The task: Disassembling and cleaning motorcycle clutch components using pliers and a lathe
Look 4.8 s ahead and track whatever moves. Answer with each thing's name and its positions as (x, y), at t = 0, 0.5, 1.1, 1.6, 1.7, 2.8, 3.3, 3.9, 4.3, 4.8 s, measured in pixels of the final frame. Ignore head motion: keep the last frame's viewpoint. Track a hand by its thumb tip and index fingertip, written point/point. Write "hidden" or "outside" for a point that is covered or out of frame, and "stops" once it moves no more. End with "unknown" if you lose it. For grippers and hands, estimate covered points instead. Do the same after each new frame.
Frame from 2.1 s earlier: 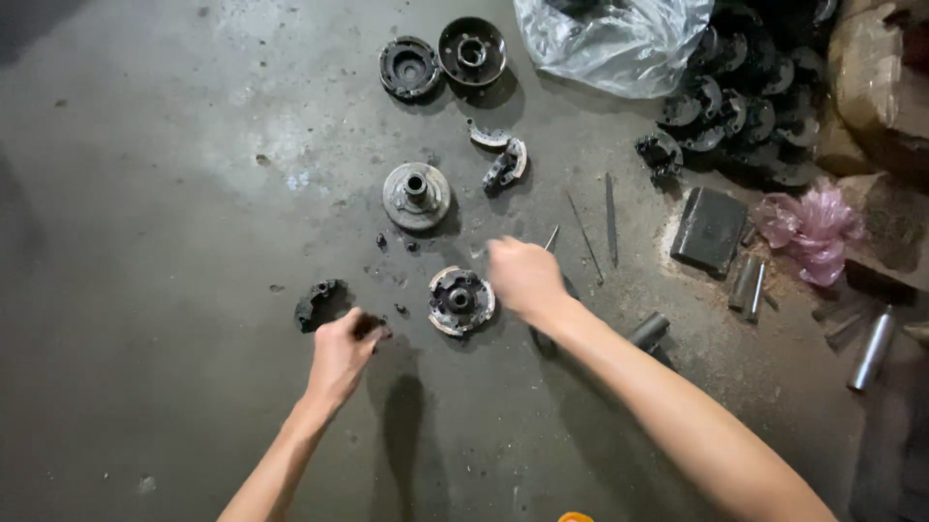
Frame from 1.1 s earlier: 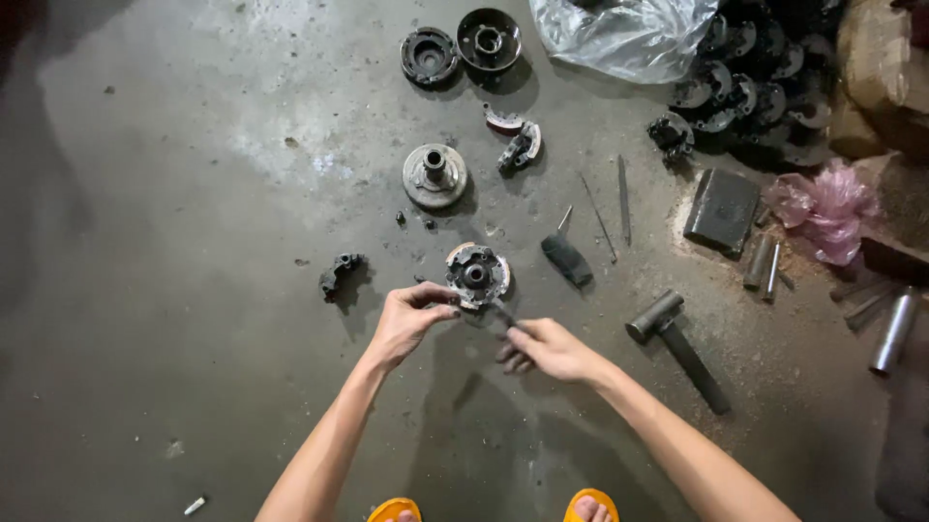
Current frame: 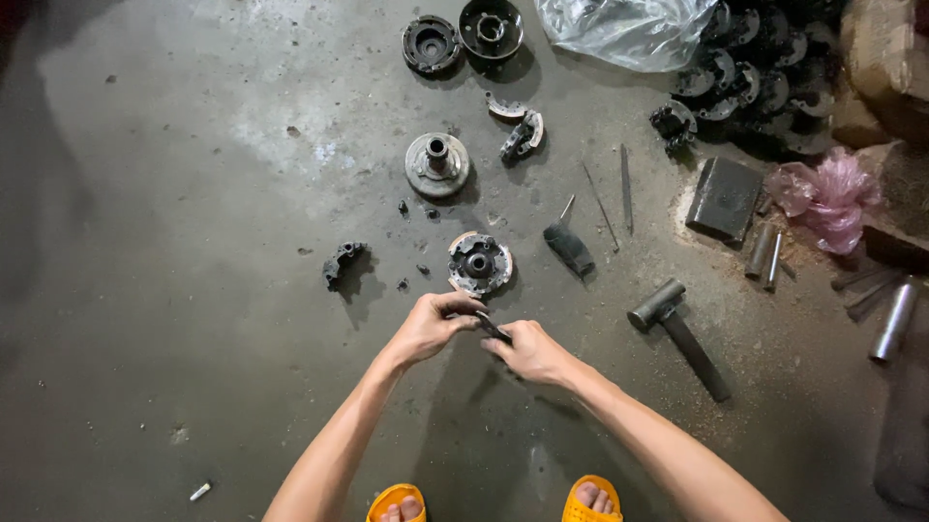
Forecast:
black-handled pliers: (495, 331) (528, 306) (510, 300) (554, 279) (548, 279) (486, 317) (490, 323) (488, 322) (505, 254) (529, 290)
small clutch spring: (478, 313) (466, 287) hidden hidden hidden hidden hidden hidden hidden hidden
small clutch spring: (422, 268) (422, 268) (422, 268) (431, 262) (432, 261) (465, 300) (470, 304) (474, 307) (443, 308) (465, 279)
left hand: (478, 328)/(484, 311) (467, 294)/(468, 286) (479, 289)/(480, 285) (434, 278)/(442, 256) (426, 277)/(437, 258) (468, 315)/(469, 297) (481, 325)/(480, 307) (477, 316)/(477, 300) (443, 316)/(442, 309) (470, 287)/(469, 281)
right hand: (488, 346)/(508, 362) (522, 307)/(515, 321) (513, 301)/(508, 318) (540, 282)/(537, 286) (537, 292)/(535, 297) (485, 328)/(498, 344) (492, 335)/(499, 347) (487, 338)/(495, 354) (504, 268)/(510, 273) (525, 296)/(517, 312)

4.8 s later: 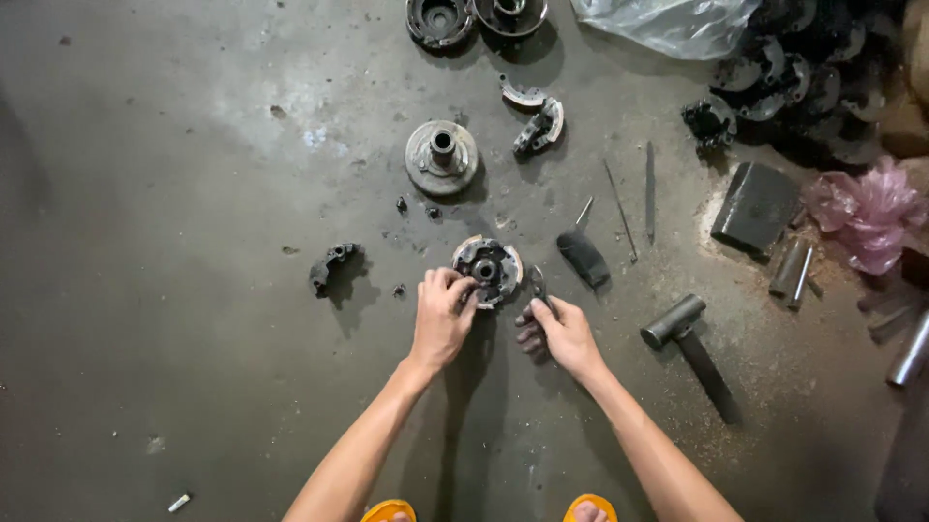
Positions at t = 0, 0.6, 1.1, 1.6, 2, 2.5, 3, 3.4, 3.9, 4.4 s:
round clutch shoe assembly: (486, 273) (486, 268) (487, 269) (480, 262) (480, 262) (480, 262) (480, 262) (480, 262) (480, 262) (476, 251)
black-handled pliers: (540, 296) (522, 305) (511, 248) (578, 293) (493, 322) (488, 340) (492, 339) (492, 341) (493, 341) (519, 303)
small clutch spring: (399, 290) (399, 290) (399, 290) (399, 290) (432, 291) (463, 316) (473, 323) (475, 324) (468, 298) hidden
left hand: (477, 293)/(477, 286) (492, 295)/(490, 290) (477, 321)/(444, 291) (391, 267)/(392, 252) (431, 298)/(433, 284) (459, 323)/(465, 305) (471, 336)/(477, 323) (478, 341)/(482, 324) (465, 308)/(466, 298) (473, 280)/(472, 275)
right hand: (536, 302)/(526, 318) (521, 306)/(515, 323) (510, 263)/(519, 273) (554, 288)/(552, 294) (500, 336)/(499, 349) (494, 350)/(498, 372) (494, 349)/(501, 371) (483, 361)/(504, 384) (492, 350)/(495, 376) (509, 300)/(501, 323)

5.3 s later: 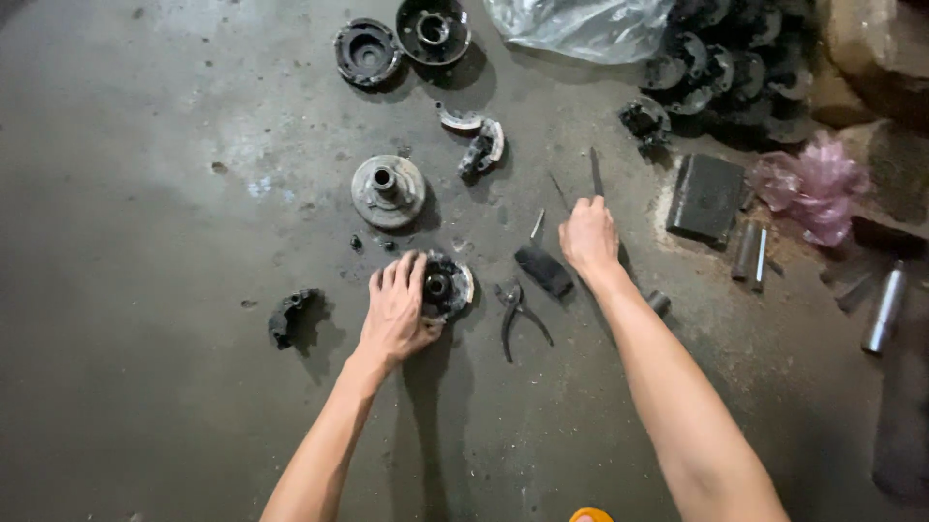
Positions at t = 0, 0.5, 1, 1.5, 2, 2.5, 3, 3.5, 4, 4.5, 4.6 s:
round clutch shoe assembly: (440, 286) (411, 320) (405, 318) (401, 311) (406, 313) (410, 315) (409, 310) (407, 325) (392, 281) (404, 311) (404, 310)
thin metal hook rod: (563, 199) (444, 302) (420, 307) (423, 297) (409, 323) (405, 322) (399, 317) stops
left hand: (430, 329)/(421, 255) (412, 337)/(379, 293) (407, 322)/(394, 294) (406, 321)/(391, 291) (405, 320)/(393, 290) (406, 318)/(397, 291) (408, 317)/(400, 304) (402, 314)/(399, 304) (406, 308)/(389, 298) (407, 316)/(399, 289) (407, 314)/(399, 290)
right hand: (569, 224)/(583, 209) (475, 300)/(478, 296) (439, 313)/(445, 313) (447, 301)/(454, 302) (436, 336)/(439, 333) (431, 334)/(428, 331) (419, 327)/(421, 331) (408, 311)/(421, 305) (417, 302)/(435, 299) (430, 326)/(428, 328) (430, 328)/(427, 329)

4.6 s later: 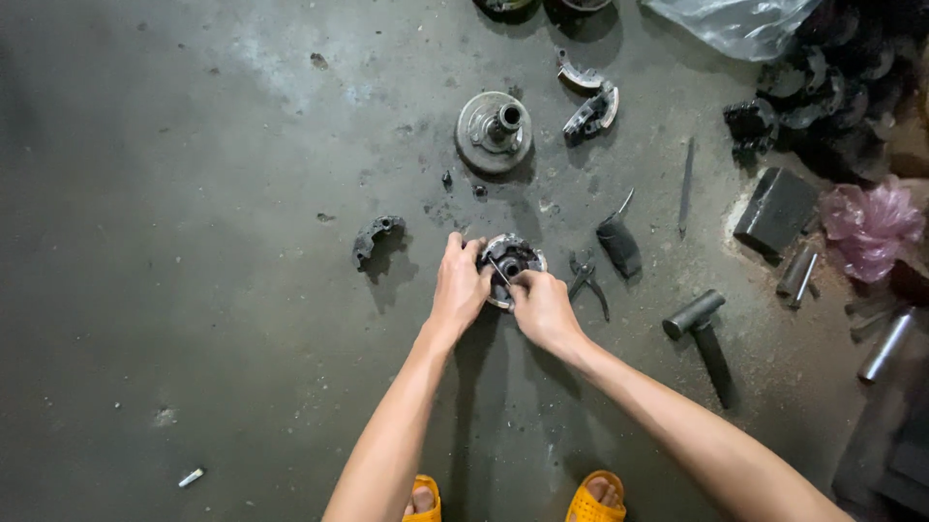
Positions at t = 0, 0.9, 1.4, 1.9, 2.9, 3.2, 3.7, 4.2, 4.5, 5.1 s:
round clutch shoe assembly: (511, 270) (504, 277) (502, 289) (532, 285) (526, 262) (526, 261) (523, 254) (516, 268) (525, 271) (532, 262)
thin metal hook rod: (501, 274) hidden hidden (585, 234) (516, 270) (511, 268) hidden hidden hidden (577, 243)
left hand: (492, 271)/(486, 245) (489, 274)/(484, 261) (485, 262)/(477, 254) (504, 308)/(531, 246) (510, 270)/(494, 243) (507, 266)/(492, 250) (495, 244)/(491, 246) (492, 249)/(493, 249) (503, 285)/(530, 242) (517, 292)/(494, 255)
right hand: (519, 290)/(509, 290) (503, 288)/(504, 289) (476, 253)/(478, 249) (608, 251)/(610, 253) (537, 280)/(536, 280) (532, 284)/(525, 281) (512, 265)/(515, 274) (490, 218)/(496, 221) (596, 243)/(596, 248) (554, 253)/(559, 255)

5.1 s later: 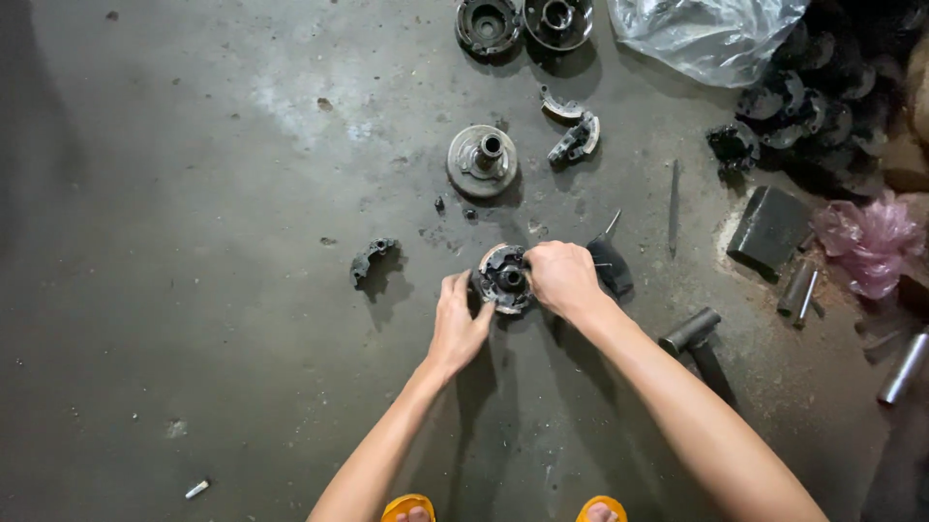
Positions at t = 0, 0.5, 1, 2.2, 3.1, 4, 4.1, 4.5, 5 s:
round clutch shoe assembly: (507, 278) (505, 280) (501, 279) (500, 298) (529, 295) (512, 276) (516, 278) stops
black-handled pliers: hidden hidden hidden hidden (584, 310) (600, 286) (599, 282) (605, 280) (593, 281)
thin metal hook rod: (559, 262) (509, 283) (508, 278) hidden (665, 248) stops
left hand: (493, 307)/(472, 273) (492, 292)/(479, 257) (492, 292)/(478, 256) (481, 282)/(472, 267) (507, 328)/(502, 259) (519, 315)/(505, 244) (520, 315)/(506, 244) (522, 309)/(507, 241) (510, 302)/(522, 259)
right hand: (529, 270)/(536, 272) (524, 289)/(522, 287) (519, 281)/(521, 284) (483, 270)/(485, 266) (585, 314)/(571, 297) (572, 283)/(571, 280) (589, 265)/(577, 265) (597, 268)/(581, 265) (579, 268)/(568, 267)

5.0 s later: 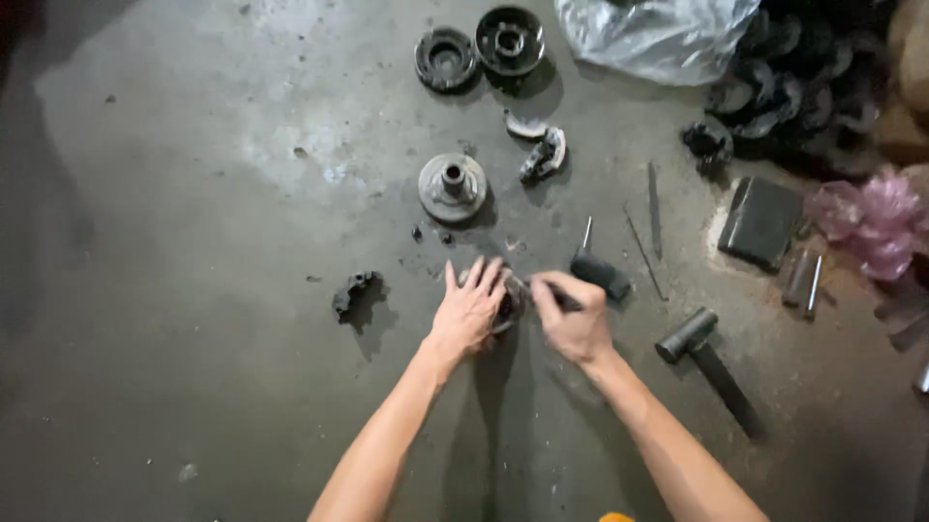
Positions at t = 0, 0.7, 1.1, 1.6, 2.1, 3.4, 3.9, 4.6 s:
round clutch shoe assembly: (495, 300) (483, 286) (482, 277) (479, 277) (366, 218) (413, 150) stops
black-handled pliers: (544, 293) (541, 289) (546, 273) (519, 215) (471, 150) hidden (640, 202) (640, 202)
grey clutch bell with shaft: (451, 187) (451, 187) (451, 187) (451, 187) (450, 166) (450, 151) stops
black round clutch plate: (444, 59) (444, 59) (444, 59) (444, 59) (444, 59) (444, 59) (441, 45) (476, 25)
left hand: (487, 322)/(494, 277) (504, 313)/(464, 259) (481, 318)/(477, 256) (488, 315)/(466, 258) (389, 259)/(347, 193) (342, 206)/(317, 163) (338, 251)/(317, 177) (346, 264)/(324, 184)
right hand: (535, 281)/(524, 281) (532, 274)/(518, 269) (542, 261)/(526, 261) (506, 201)/(509, 208) (452, 154)/(468, 154) (590, 171)/(620, 136) (418, 81)/(442, 11) (447, 69)/outside

